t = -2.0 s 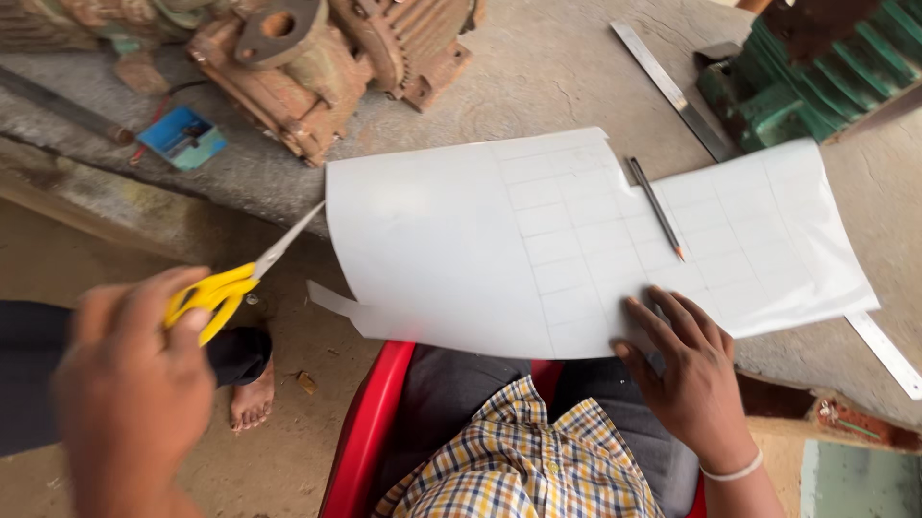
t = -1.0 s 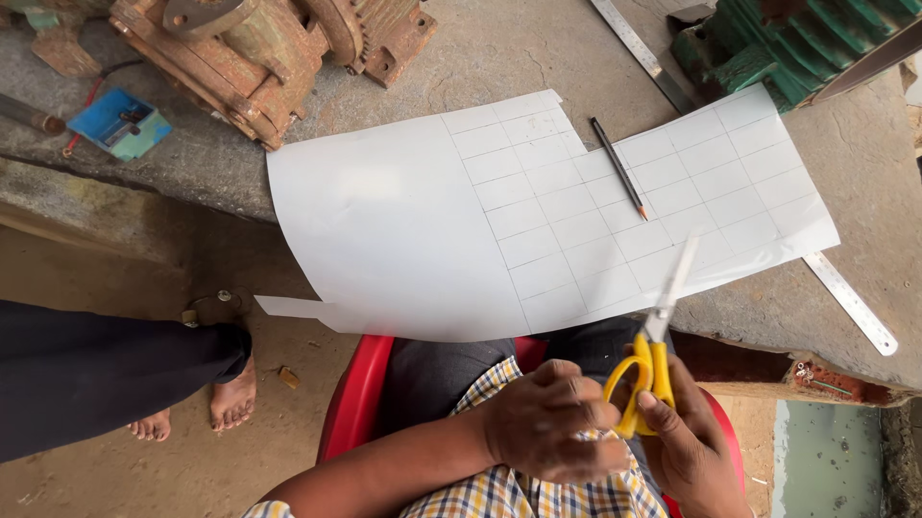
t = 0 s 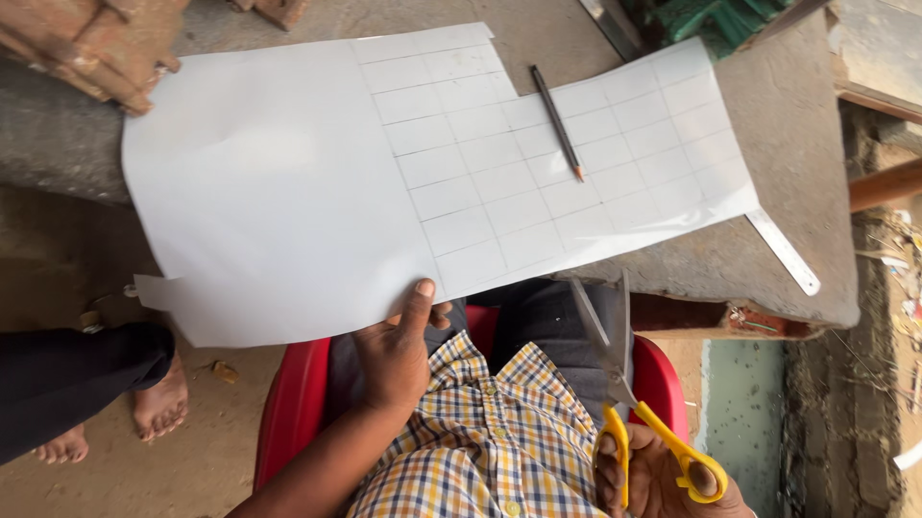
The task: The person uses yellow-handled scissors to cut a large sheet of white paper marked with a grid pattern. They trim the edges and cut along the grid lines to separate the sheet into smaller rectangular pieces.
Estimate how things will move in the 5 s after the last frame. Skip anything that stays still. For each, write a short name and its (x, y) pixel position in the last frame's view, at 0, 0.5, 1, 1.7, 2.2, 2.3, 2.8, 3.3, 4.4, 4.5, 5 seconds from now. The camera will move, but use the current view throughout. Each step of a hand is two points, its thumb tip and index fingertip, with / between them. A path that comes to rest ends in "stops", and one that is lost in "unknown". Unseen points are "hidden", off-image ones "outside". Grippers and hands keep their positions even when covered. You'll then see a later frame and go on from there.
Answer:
yellow-handled scissors: (619, 391) (556, 389) (484, 366) (485, 362) (484, 364) (485, 363) (488, 365) stops
white sheet with pencil grid: (490, 187) (486, 183) (495, 173) (493, 182) (491, 183) (494, 182) (493, 182) (502, 202) (497, 216) (502, 222) (499, 226)
left hand: (425, 286)/(429, 284) (424, 269)/(422, 264) (437, 277)/(436, 270) (443, 288)/(445, 284) (442, 288)/(444, 282) (442, 287)/(445, 283) (441, 287)/(439, 280) (398, 322)/(409, 320) (400, 343)/(407, 335) (402, 351)/(409, 343) (402, 363)/(406, 350)
right hand: (696, 467)/(606, 445) (651, 432)/(565, 461) (522, 424)/(475, 412) (515, 417)/(477, 411) (515, 419)/(479, 411) (513, 420)/(478, 411) (515, 423)/(485, 415) (525, 417)/(489, 407) (527, 421)/(499, 420) (526, 418)/(493, 419) (525, 415)/(489, 413)

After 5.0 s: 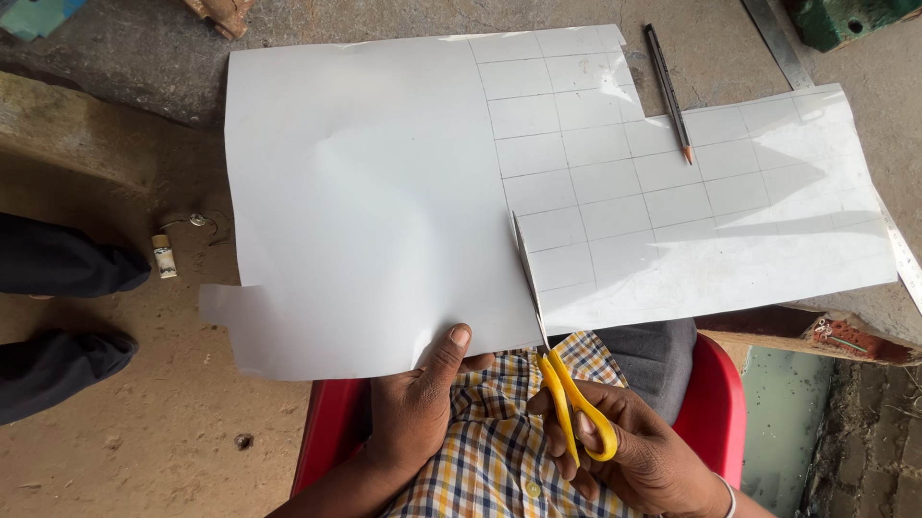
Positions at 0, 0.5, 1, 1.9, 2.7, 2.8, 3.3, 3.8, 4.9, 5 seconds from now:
yellow-handled scissors: (549, 353) (553, 342) (550, 328) (546, 298) (553, 301) (553, 303) (584, 361) (559, 321) (556, 309) (555, 308)
white sheet with pencil grid: (583, 209) (592, 215) (588, 215) (589, 217) (599, 218) (600, 218) (608, 221) (608, 234) (619, 241) (618, 240)
left hand: (460, 336)/(463, 323) (464, 338)/(468, 327) (465, 341)/(471, 332) (464, 341)/(483, 337) (228, 227)/(299, 215) (262, 212)/(312, 192) (309, 279)/(320, 243) (302, 305)/(289, 222) (303, 334)/(296, 264) (302, 335)/(297, 265)
right hand: (580, 410)/(536, 400) (583, 399)/(536, 392) (576, 386)/(534, 379) (578, 357)/(543, 365) (592, 353)/(560, 360) (590, 355)/(559, 362) (592, 380)/(558, 386) (590, 372)/(542, 362) (583, 365)/(534, 351) (584, 361)/(533, 350)

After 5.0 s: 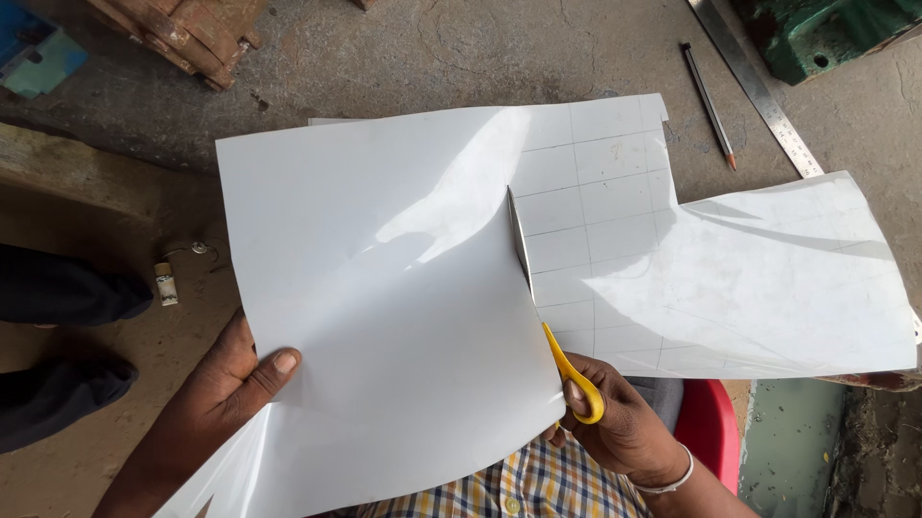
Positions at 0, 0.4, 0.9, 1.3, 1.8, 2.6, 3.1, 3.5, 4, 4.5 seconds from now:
yellow-handled scissors: (545, 327) (541, 323) (539, 291) (535, 278) (538, 255) (537, 239) (533, 210) (524, 215) (610, 178) (673, 149)
white sheet with pencil grid: (605, 259) (611, 262) (653, 264) (637, 266) (650, 264) (626, 242) (629, 251) (667, 249) (595, 342) (595, 342)
plain white paper offcut with tab: hidden hidden hidden hidden hidden hidden hidden (343, 307) (261, 318) (7, 338)
left hand: (288, 359)/(287, 288) (283, 359)/(284, 285) (287, 363)/(285, 279) (289, 347)/(313, 288) (294, 332)/(309, 268) (296, 322)/(312, 249) (292, 338)/(302, 265) (286, 334)/(303, 274) (213, 349)/(212, 263) (123, 369)/(111, 360)
right hand: (572, 382)/(524, 368) (572, 384)/(521, 368) (571, 348)/(546, 350) (563, 338)/(549, 345) (559, 310)/(532, 308) (563, 307)/(538, 293) (570, 260)/(536, 262) (560, 268)/(536, 279) (611, 249)/(572, 225) (658, 213)/(626, 195)

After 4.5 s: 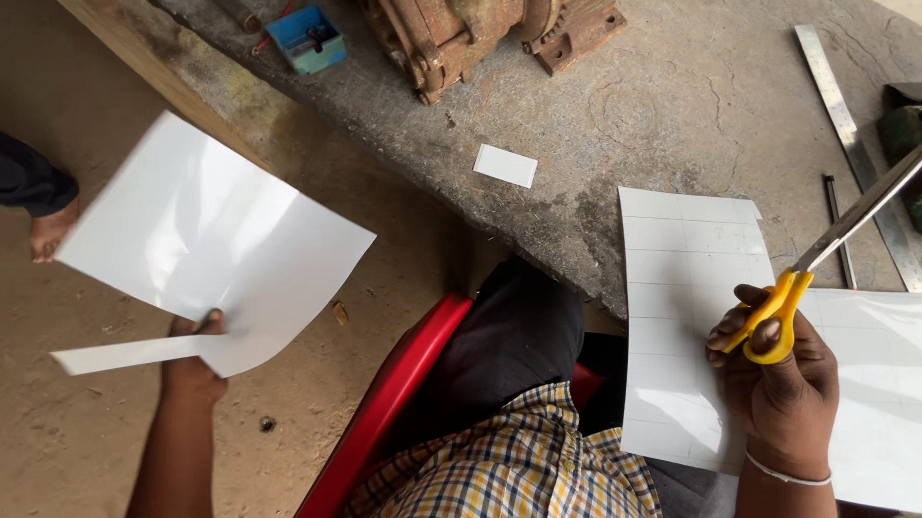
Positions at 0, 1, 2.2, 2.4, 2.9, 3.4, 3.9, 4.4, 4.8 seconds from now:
yellow-handled scissors: (800, 270) (889, 387) outside outside outside (855, 466) (745, 474) (682, 497) (665, 479)
white sheet with pencil grid: (728, 353) outside (863, 253) outside (755, 283) (797, 217) (834, 316) (788, 393) (825, 402)
plain white paper offcut with tab: (216, 252) (422, 284) stops
left hand: (250, 309)/(241, 299) (611, 380)/(604, 375) (567, 316)/(577, 297) (582, 316)/(597, 321) (533, 227)/(537, 188) (549, 338)/(550, 319) (625, 376)/(629, 378) (681, 373)/(677, 347) (657, 386)/(656, 374)
right hand: (773, 320)/(740, 298) (826, 442)/(809, 388) outside outside/(886, 514) outside/(893, 498) (803, 514)/(785, 463) outside/(688, 484) outside outside/(625, 503)

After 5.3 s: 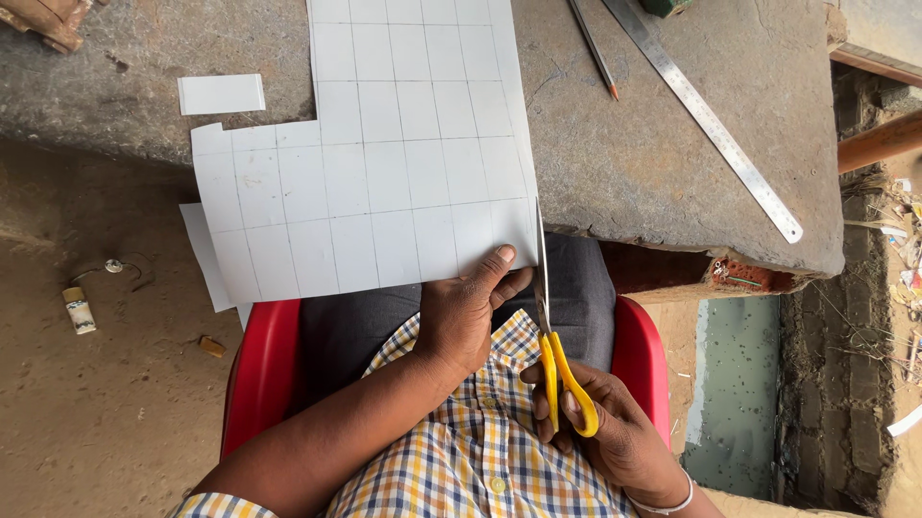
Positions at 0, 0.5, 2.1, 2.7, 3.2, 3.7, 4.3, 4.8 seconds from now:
yellow-handled scissors: (547, 332) (550, 333) (582, 348) (596, 321) (606, 301) (580, 326) stops
white sheet with pencil grid: (403, 150) (404, 153) (437, 153) (496, 132) (502, 145) (449, 188) (440, 188) (439, 195)
left hand: (506, 256)/(512, 250) (507, 259)/(504, 246) (342, 239)/(386, 227) (337, 200)/(338, 171) (333, 219)/(351, 207) (291, 274)/(306, 268) (279, 280)/(296, 281) (282, 290)/(299, 293)
right hand: (568, 392)/(528, 375) (569, 393)/(528, 379) (609, 404)/(571, 393) unknown

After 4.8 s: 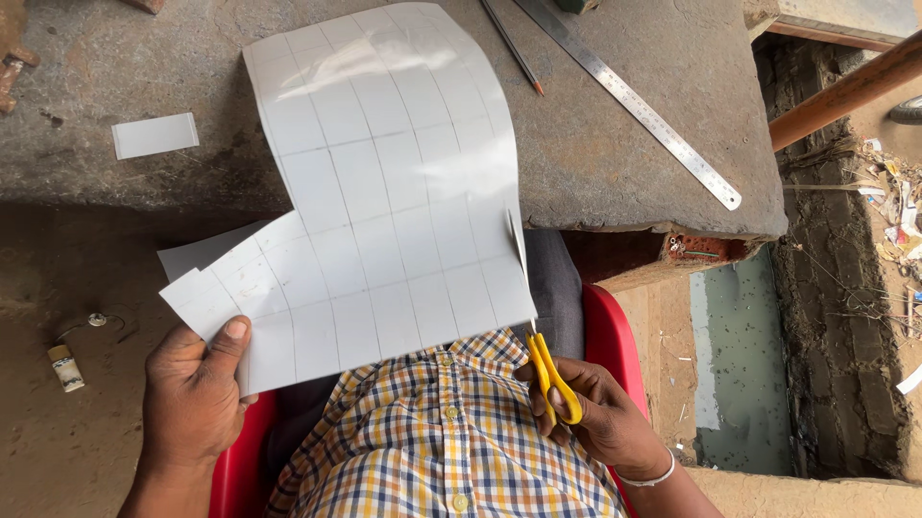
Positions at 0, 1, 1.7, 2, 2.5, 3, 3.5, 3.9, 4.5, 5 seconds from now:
yellow-handled scissors: (533, 332) (534, 349) (546, 353) (545, 356) (569, 385) (565, 392) (512, 234) (570, 390) (524, 237) (556, 355)
white sheet with pencil grid: (389, 216) (392, 234) (400, 256) (400, 259) (409, 283) (400, 287) (405, 290) (420, 284) (430, 295) (435, 288)
left hand: (239, 324)/(258, 324) (242, 343)/(259, 339) (245, 372)/(265, 375) (244, 373)/(262, 377) (252, 396)/(262, 387) (246, 412)/(249, 402) (231, 414)/(265, 396) (299, 276)/(345, 267) (361, 266)/(349, 241) (362, 283)/(370, 263)
right hand: (553, 385)/(521, 371) (549, 384)/(520, 374) (552, 379)/(523, 377) (548, 378)/(526, 382) (562, 379)/(521, 363) (553, 383)/(514, 369) (553, 383)/(519, 371) (572, 387)/(527, 369) (567, 380)/(534, 358) (566, 391)/(528, 356)

